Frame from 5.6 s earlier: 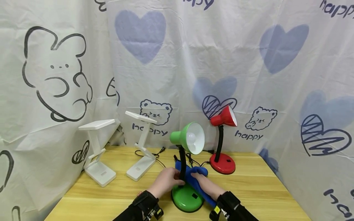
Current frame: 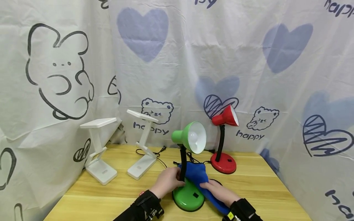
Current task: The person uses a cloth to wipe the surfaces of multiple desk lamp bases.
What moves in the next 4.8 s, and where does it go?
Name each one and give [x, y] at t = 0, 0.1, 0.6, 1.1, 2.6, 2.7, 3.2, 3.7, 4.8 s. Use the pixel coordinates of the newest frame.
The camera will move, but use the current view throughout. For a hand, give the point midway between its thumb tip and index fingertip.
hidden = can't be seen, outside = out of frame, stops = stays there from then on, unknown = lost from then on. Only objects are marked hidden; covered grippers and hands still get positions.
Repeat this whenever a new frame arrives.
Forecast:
blue cloth: [205, 186] [206, 187] [207, 192] [198, 194] [183, 198] [187, 197] [195, 195] [179, 199] [204, 196]
left hand: [182, 182] [182, 182] [182, 182] [182, 182] [183, 178] stops

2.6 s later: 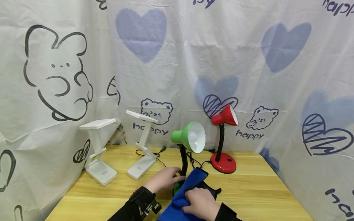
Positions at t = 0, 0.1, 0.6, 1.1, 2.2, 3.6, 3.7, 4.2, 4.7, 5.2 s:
blue cloth: [183, 198] [187, 197] [195, 195] [179, 200] [204, 197] [182, 197] [179, 197] [177, 201] [192, 199] [209, 194]
right hand: [186, 207] [190, 208] [196, 207] [179, 195] [207, 201] [185, 202] [181, 198] [178, 195] [196, 204] [210, 192]

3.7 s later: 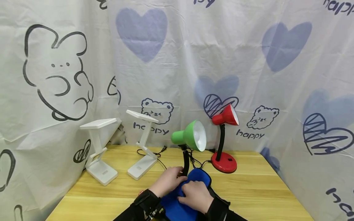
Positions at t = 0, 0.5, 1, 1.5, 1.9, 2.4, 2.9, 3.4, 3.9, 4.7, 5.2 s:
blue cloth: [179, 197] [177, 200] [193, 198] [209, 193] [209, 189] [195, 198] [179, 200] [180, 198] [205, 196] [206, 187] [195, 198]
right hand: [182, 198] [179, 194] [197, 203] [211, 191] [211, 186] [197, 204] [180, 194] [184, 199] [208, 198] [209, 185] [198, 206]

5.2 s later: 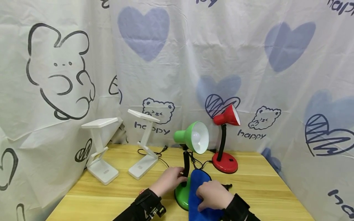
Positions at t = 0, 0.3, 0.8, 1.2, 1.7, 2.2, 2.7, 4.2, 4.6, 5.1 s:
green desk lamp: [186, 165] [187, 165] [186, 165] [187, 164] [187, 164] [188, 164] [187, 164] [185, 161] [188, 157] [190, 151]
blue cloth: [196, 198] [183, 199] [177, 202] [179, 203] [196, 198] [211, 196] [210, 196] [256, 186] stops
left hand: [186, 177] [186, 178] [185, 177] [186, 178] [186, 177] [186, 176] [186, 175] [187, 200] [187, 195] [187, 182]
right hand: [200, 206] [184, 205] [177, 193] [180, 199] [199, 204] [209, 192] [207, 189] [272, 176] [275, 177] [278, 179]

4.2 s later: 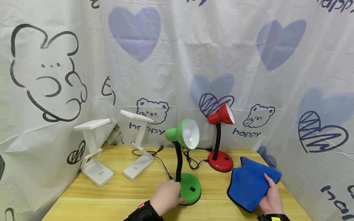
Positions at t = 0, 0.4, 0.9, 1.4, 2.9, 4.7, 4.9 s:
green desk lamp: [180, 161] [183, 157] [185, 150] [180, 151] [181, 136] stops
left hand: [181, 199] [182, 195] [182, 182] [179, 184] [178, 161] [141, 149] [145, 153]

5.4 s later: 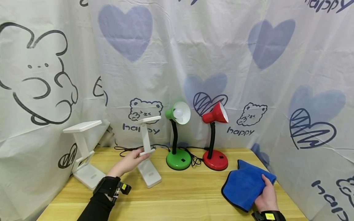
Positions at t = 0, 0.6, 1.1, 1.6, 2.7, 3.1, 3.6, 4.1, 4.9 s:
blue cloth: [246, 185] [245, 185] [244, 185] [226, 187] [190, 195] [179, 198] [173, 196] [179, 204] [180, 200]
white folding desk lamp: [147, 150] [159, 159] [179, 171] [180, 173] stops
left hand: [148, 154] [158, 164] [177, 176] [180, 176] stops

